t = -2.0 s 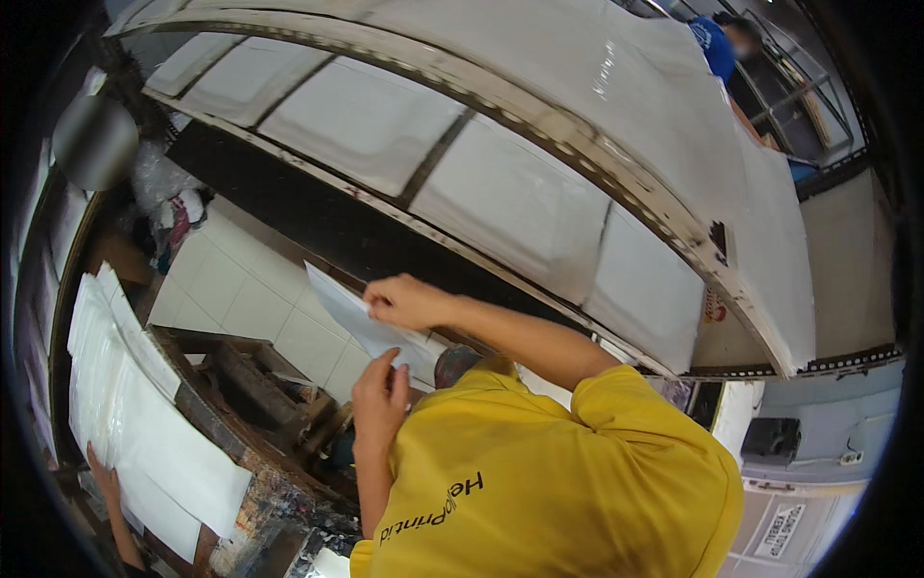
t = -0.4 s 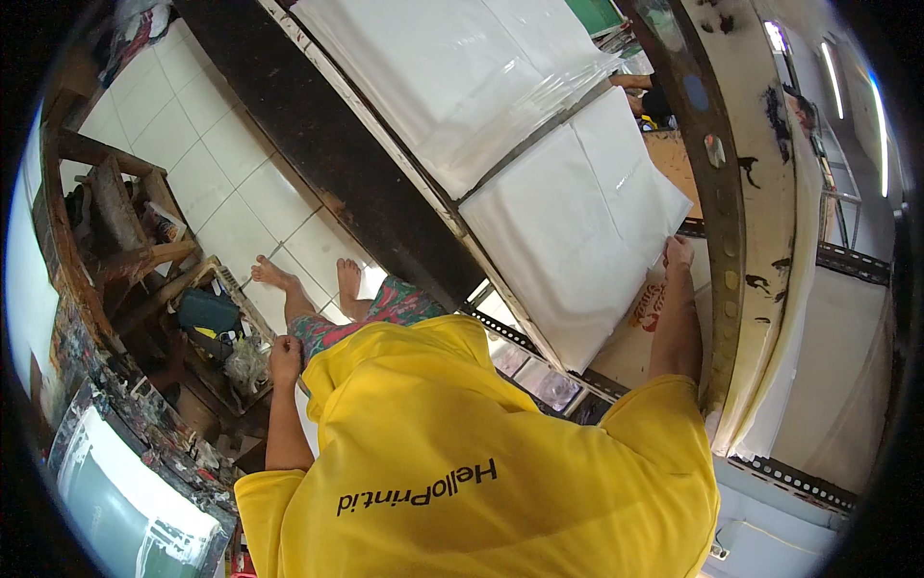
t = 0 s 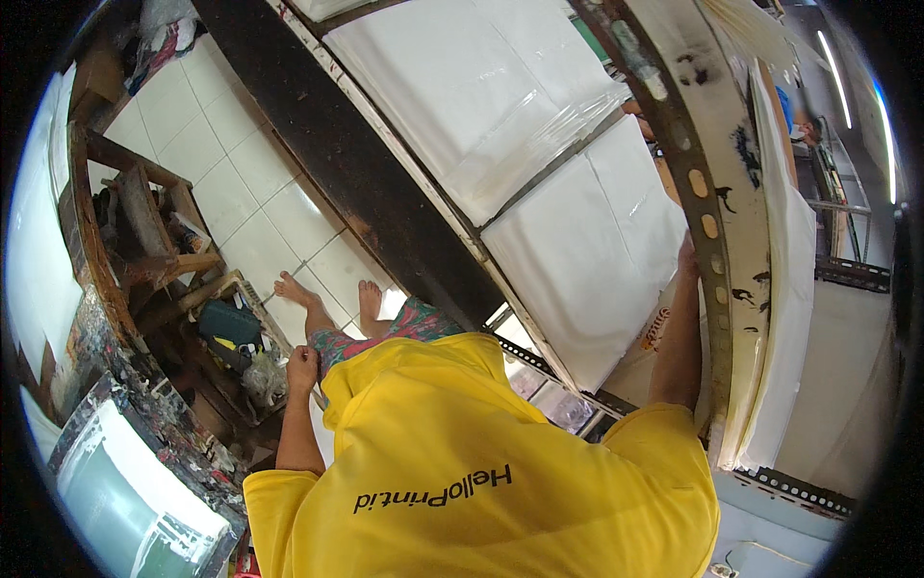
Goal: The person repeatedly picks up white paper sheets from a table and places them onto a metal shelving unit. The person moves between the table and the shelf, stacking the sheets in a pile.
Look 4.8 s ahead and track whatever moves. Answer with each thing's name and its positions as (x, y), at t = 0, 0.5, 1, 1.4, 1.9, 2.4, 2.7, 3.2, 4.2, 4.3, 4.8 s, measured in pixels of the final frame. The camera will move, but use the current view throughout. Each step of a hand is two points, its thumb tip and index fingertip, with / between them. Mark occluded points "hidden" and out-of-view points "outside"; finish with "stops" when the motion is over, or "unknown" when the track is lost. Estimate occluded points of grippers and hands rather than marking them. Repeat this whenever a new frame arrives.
white printed sheet: (585, 250) (590, 278) stops
left hand: (312, 350)/(310, 353) (311, 342)/(310, 345) (313, 354)/(312, 357) (320, 339)/(317, 339) (334, 332)/(327, 330) (322, 329)/(317, 329) (310, 330)/(307, 333) (283, 352)/(282, 359) (306, 355)/(303, 354) stops
right hand: (687, 233)/(692, 232) (637, 188)/(642, 179) (580, 231)/(603, 219) (567, 231)/(592, 217) (572, 227)/(597, 214) (566, 232)/(586, 222) (569, 234)/(592, 223) (570, 228)/(596, 215) (580, 220)/(591, 204) stops

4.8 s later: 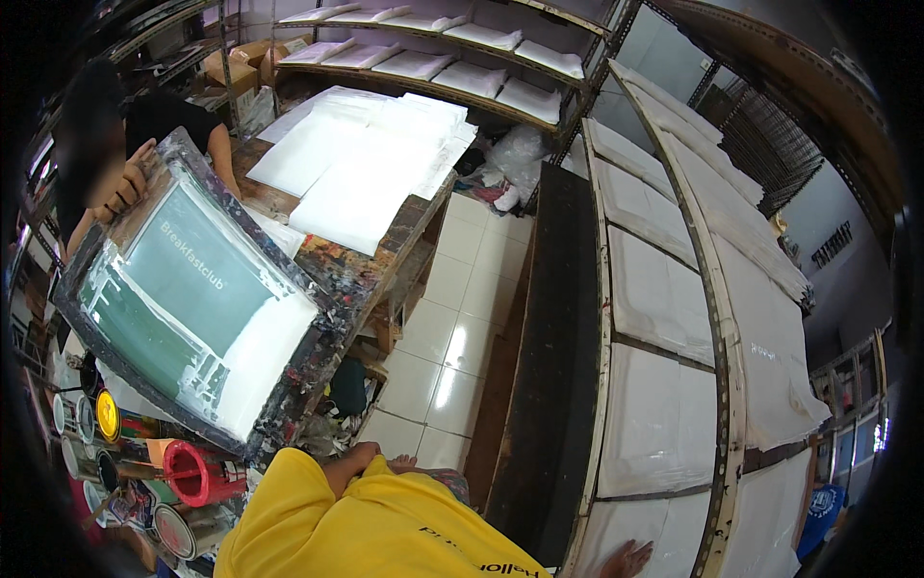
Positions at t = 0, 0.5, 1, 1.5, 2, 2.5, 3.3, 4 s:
left hand: (380, 460)/(377, 458) (380, 460)/(377, 456) (380, 460)/(378, 456) (379, 460)/(376, 457) (370, 447)/(361, 454) (365, 443)/(359, 449) (381, 464)/(378, 461) (406, 436)/(400, 436)
right hand: (626, 544)/(645, 543) (633, 544)/(649, 544) (633, 542)/(647, 545) (632, 542)/(647, 544) (627, 540)/(646, 540) (626, 544)/(645, 546) (634, 544)/(650, 545) (660, 528)/(671, 524)

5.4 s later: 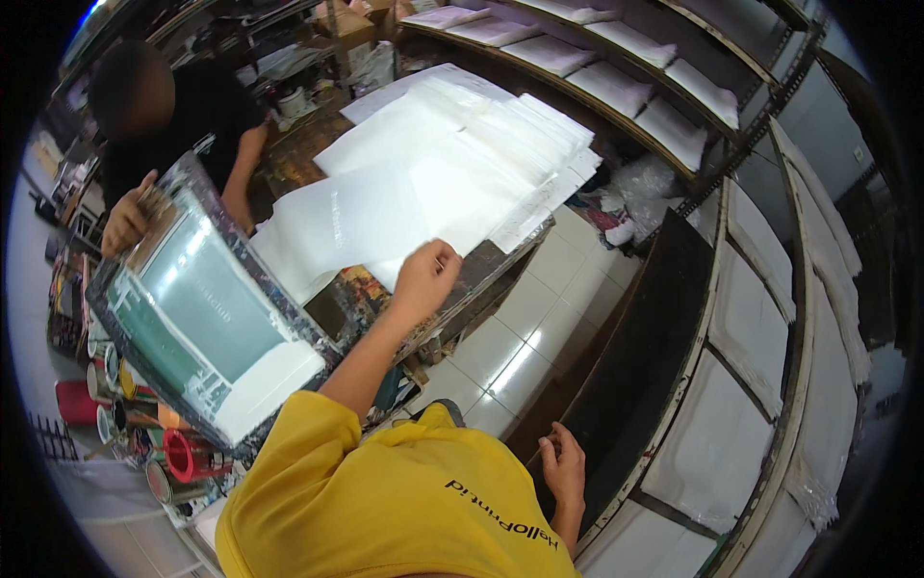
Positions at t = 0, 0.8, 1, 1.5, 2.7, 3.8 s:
white printed sheet: (344, 220) (467, 253) (582, 368) outside outside (613, 577)
left hand: (459, 260)/(451, 263) (484, 278)/(487, 268) (529, 393)/(537, 382) (519, 530)/(533, 521) (451, 493)/(452, 488) (483, 391)/(482, 382)
right hand: (544, 441)/(556, 426) (509, 418)/(538, 398) (529, 427)/(557, 405) (582, 547)/(587, 543) outside (509, 459)/(513, 449)

